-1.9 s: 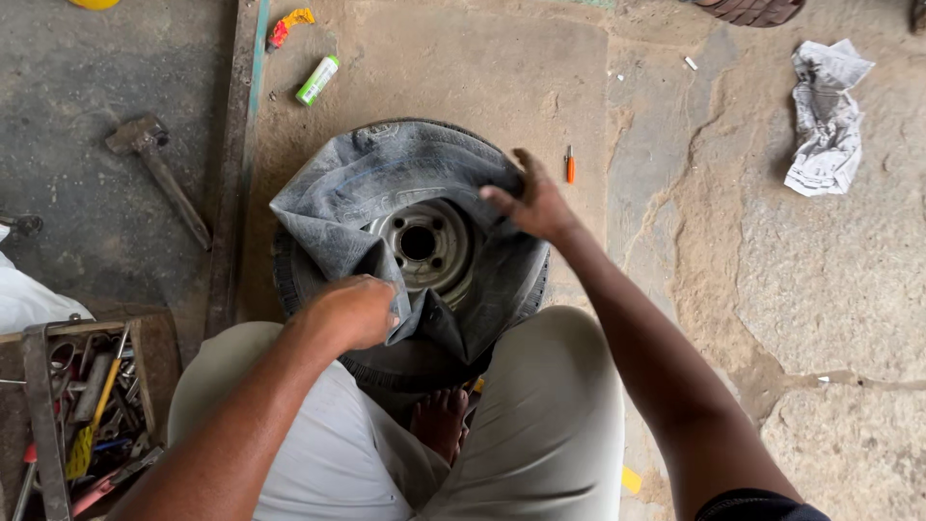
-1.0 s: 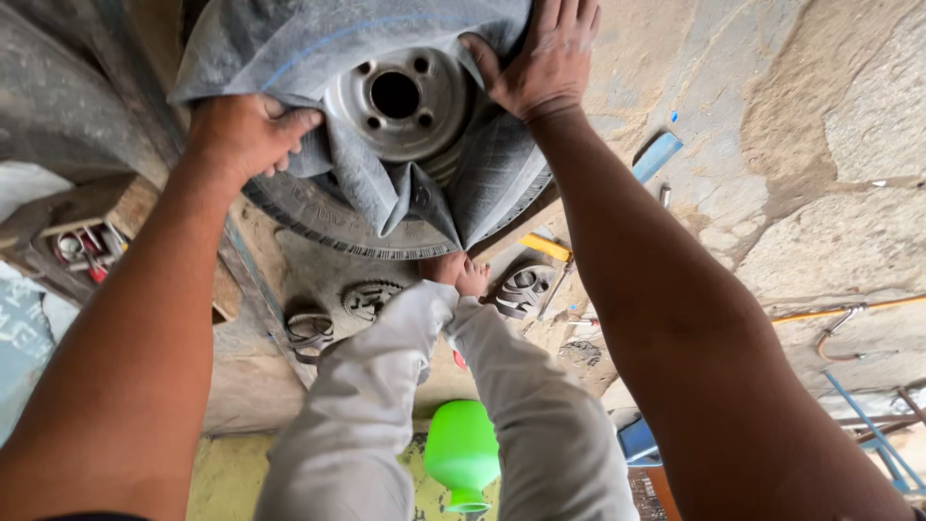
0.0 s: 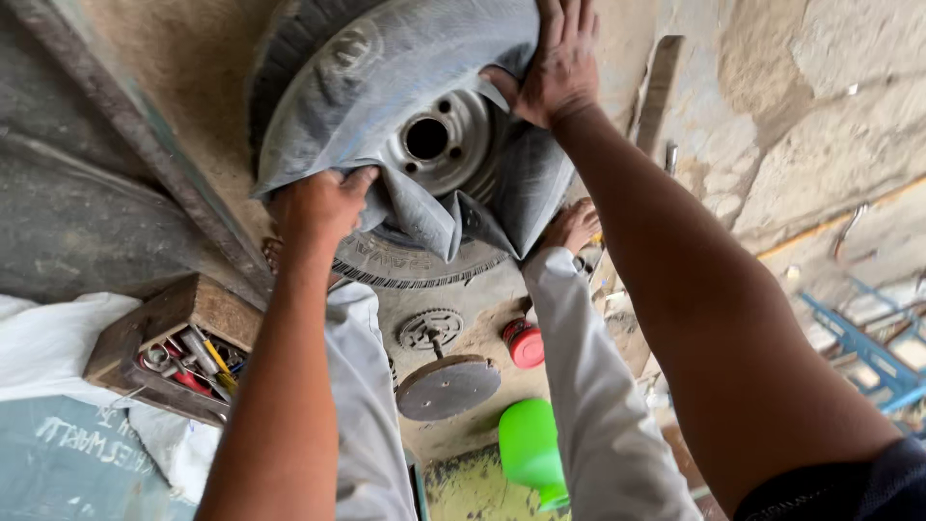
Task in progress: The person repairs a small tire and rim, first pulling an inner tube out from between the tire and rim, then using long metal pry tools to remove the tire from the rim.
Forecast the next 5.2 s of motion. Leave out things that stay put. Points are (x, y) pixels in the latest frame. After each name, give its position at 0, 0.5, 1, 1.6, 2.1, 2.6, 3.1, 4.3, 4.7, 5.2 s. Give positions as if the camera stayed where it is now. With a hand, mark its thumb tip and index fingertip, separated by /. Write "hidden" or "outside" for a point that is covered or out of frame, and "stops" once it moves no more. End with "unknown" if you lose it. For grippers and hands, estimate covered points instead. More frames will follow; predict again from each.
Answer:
small tire on steel rim: (420, 137) (379, 134) (385, 131) (381, 96) (381, 96) (381, 96) (381, 96) (381, 110) (386, 104) (392, 99)
gray rubber inner tube: (412, 101) (374, 122) (374, 122) (420, 133) (244, 98) (239, 82) (321, 60) (481, 122) (467, 110) (450, 99)
left hand: (373, 182)/(354, 209) (378, 296)/(397, 287) (292, 245)/(305, 220) (286, 214)/(290, 205) (485, 384)/(489, 385) (436, 346)/(441, 343) (197, 125)/(209, 120) (207, 97)/(257, 99) (207, 79)/(245, 77) (346, 268)/(356, 259)
right hand: (487, 83)/outside (481, 58)/(486, 9) (514, 41)/(505, 34) (506, 171)/(505, 162) (247, 214)/(258, 199) (334, 172)/(346, 164) (374, 128)/(397, 107) (360, 149)/(357, 145) (335, 161)/(326, 159) (421, 269)/(410, 247)

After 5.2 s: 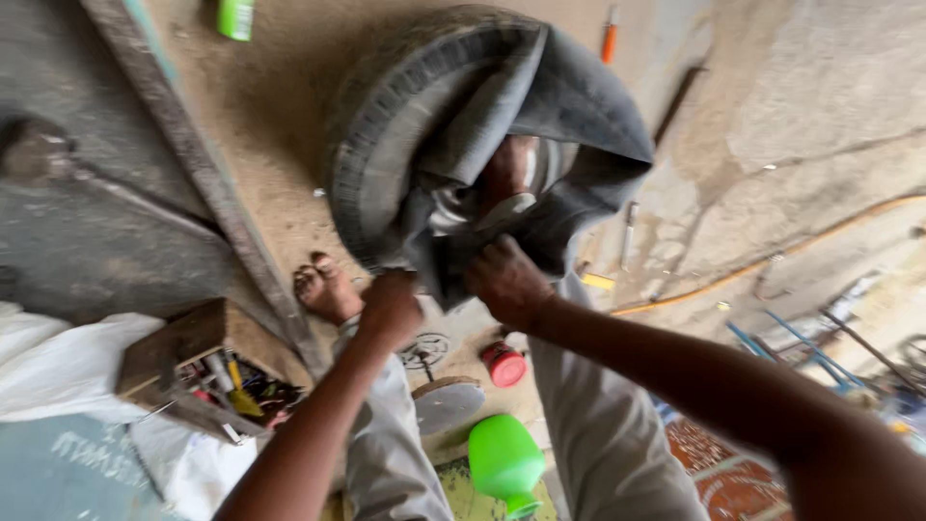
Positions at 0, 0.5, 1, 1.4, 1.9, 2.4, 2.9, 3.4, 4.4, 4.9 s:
small tire on steel rim: (463, 152) (461, 155) (460, 162) (469, 165) (464, 161) (473, 164) (493, 148) (499, 161) (457, 158) (440, 182)
gray rubber inner tube: (528, 159) (534, 147) (534, 142) (549, 137) (546, 139) (555, 136) (555, 138) (564, 154) (502, 201) (502, 201)
left hand: (409, 293)/(416, 285) (443, 235)/(466, 230) (429, 224)/(450, 215) (471, 246)/(471, 243) (448, 239)/(457, 224) (435, 277)/(435, 265) (396, 4)/(389, 24) (401, 40)/(394, 62) (282, 275)/(290, 276) (353, 264)/(370, 263)
right hand: (487, 293)/(477, 274) (433, 268)/(442, 219) (440, 218)/(445, 200) (430, 227)/(420, 223) (425, 205)/(430, 206) (426, 171)/(431, 190) (435, 155)/(457, 180) (432, 154)/(410, 158) (625, 109)/(625, 104) unknown

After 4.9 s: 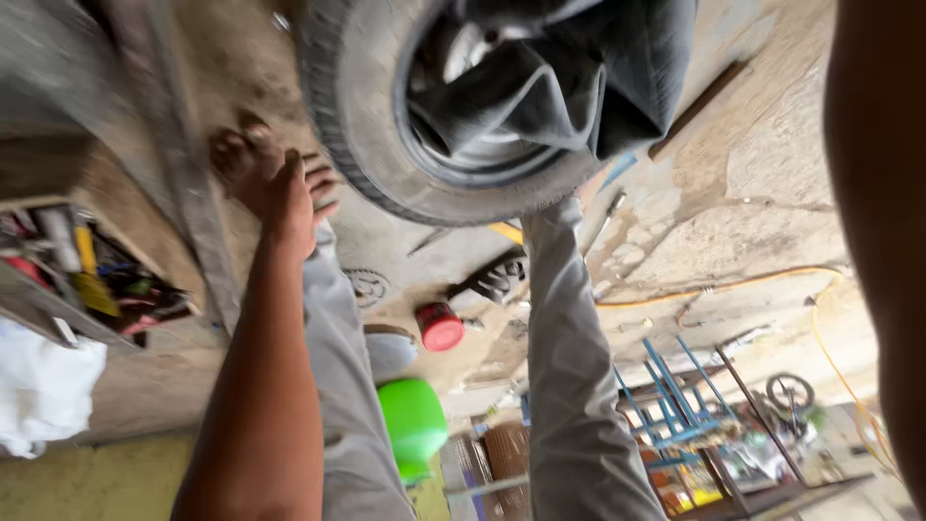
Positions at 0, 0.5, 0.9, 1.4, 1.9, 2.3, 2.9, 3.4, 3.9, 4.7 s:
small tire on steel rim: (446, 62) (414, 88) (475, 80) (462, 39) (462, 39) (462, 39) (462, 39) (459, 74) (482, 64) (502, 66)
gray rubber inner tube: (557, 80) (557, 80) (557, 80) (557, 80) (497, 95) outside (536, 140) (576, 150) (599, 133) (588, 140)
left hand: (287, 147)/(311, 153) (223, 70)/(249, 61) outside (436, 305)/(442, 294) (499, 316)/(502, 307) (408, 300)/(408, 297) (395, 183)/(391, 151) (411, 150)/(399, 149) (415, 185)/(410, 179) (427, 187)/(430, 165)

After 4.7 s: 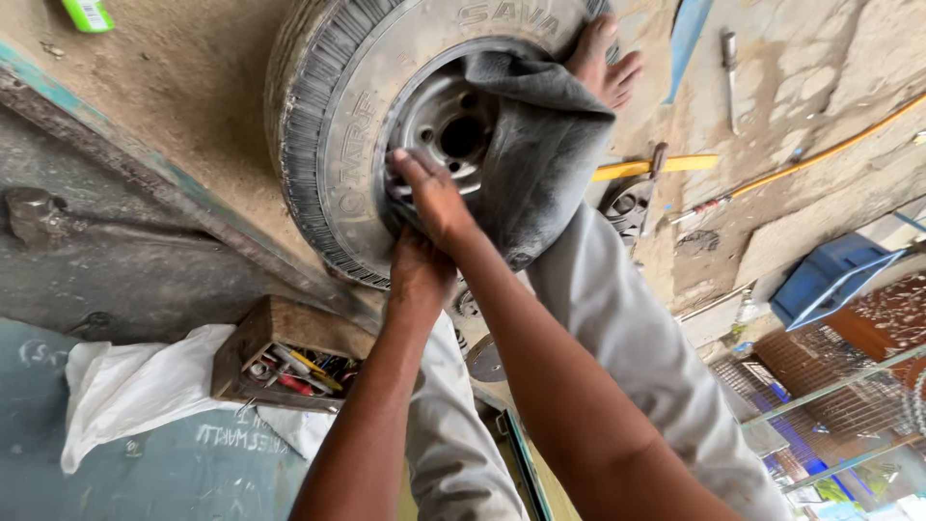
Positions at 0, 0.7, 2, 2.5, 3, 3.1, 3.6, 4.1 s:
small tire on steel rim: (446, 133) (440, 142) (391, 155) (415, 164) (435, 171) (437, 173) (421, 107) (413, 105)
gray rubber inner tube: (532, 156) (536, 163) (452, 193) stops
left hand: (452, 249)/(451, 227) (453, 285)/(445, 264) (320, 301)/(330, 292) (407, 250)/(420, 243) (312, 281)/(329, 250) (274, 244)/(294, 221) (257, 122)/(233, 109) (576, 363)/(575, 350)
right hand: (405, 153)/(400, 159) (438, 232)/(422, 219) (423, 73)/(429, 59) unknown

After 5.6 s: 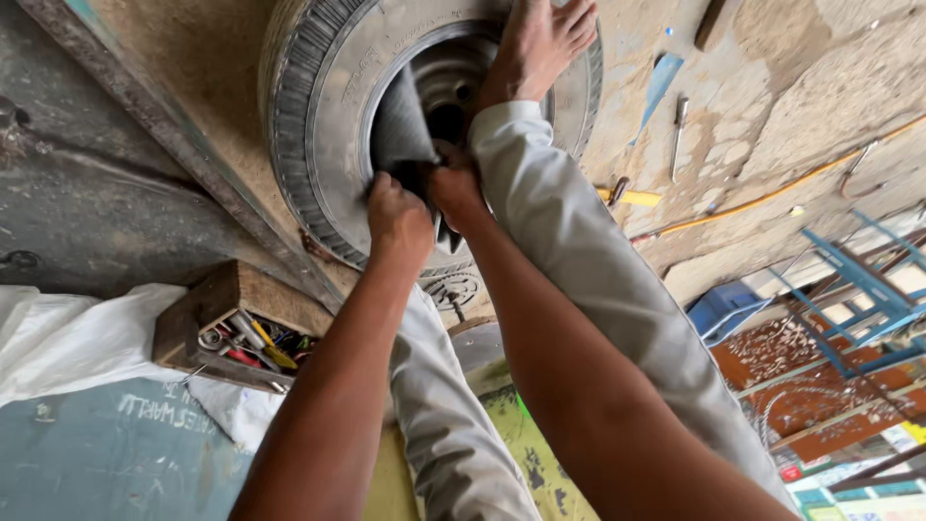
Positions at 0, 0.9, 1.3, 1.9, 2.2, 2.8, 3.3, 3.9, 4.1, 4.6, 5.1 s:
small tire on steel rim: (434, 116) (439, 93) (436, 90) (432, 115) (460, 86) (456, 115) (447, 115) (456, 118) (472, 113) (443, 106) (436, 122)
gray rubber inner tube: (408, 142) (418, 171) (394, 158) (419, 194) (424, 146) (412, 178) (428, 188) (482, 181) (475, 179) (452, 182) (421, 196)
left hand: (415, 162)/(417, 152) (399, 188)/(425, 173) (425, 196)/(418, 189) (419, 215)/(399, 187) (441, 219)/(427, 186) (444, 223)/(426, 204) (452, 253)/(450, 233) (493, 215)/(472, 183) (504, 188)/(486, 171) (483, 195)/(484, 200) (487, 211)/(475, 214)
right hand: (420, 161)/(417, 145) (358, 128)/(343, 132) (393, 176)/(398, 135) (450, 193)/(440, 191) (434, 173)/(428, 172) (393, 129)/(408, 147) (454, 177)/(440, 150) (507, 188)/(500, 175) (498, 180)/(499, 178) (469, 185)/(463, 177) (402, 185)/(404, 174)

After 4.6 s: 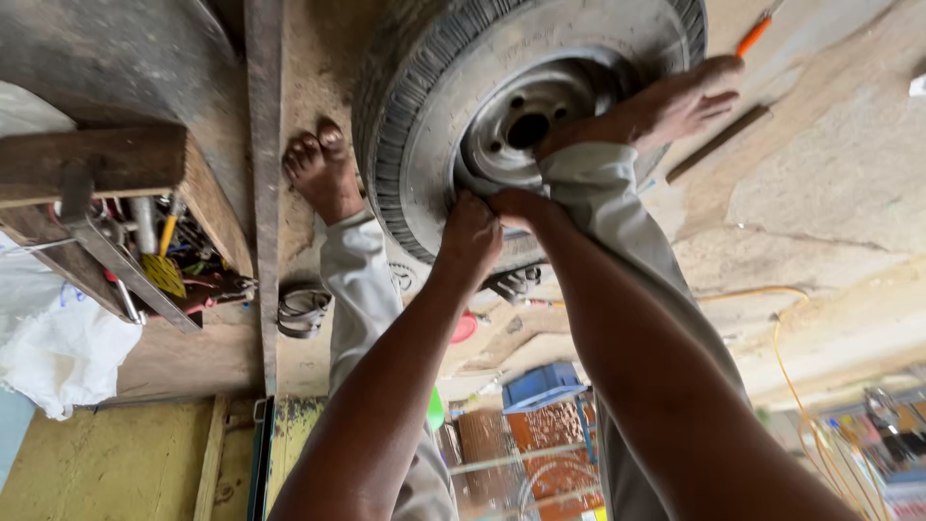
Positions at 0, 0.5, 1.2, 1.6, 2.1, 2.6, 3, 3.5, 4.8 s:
small tire on steel rim: (524, 119) (520, 130) (504, 123) (532, 114) (532, 114) (532, 114) (562, 126) (571, 115) hidden
left hand: (493, 216)/(486, 220) (492, 234)/(476, 229) (482, 207)/(479, 164) (482, 260)/(479, 231) (490, 345)/(488, 335) (406, 153)/(380, 109) (456, 59)/outside (452, 64)/outside unknown
right hand: (485, 198)/(481, 188) (456, 168)/(456, 156) (448, 142)/(416, 147) (450, 150)/(462, 150) (549, 144)/(544, 144) (557, 234)/(606, 232) (589, 158)/(675, 175) (612, 148)/(709, 150) (663, 268)/(658, 266)

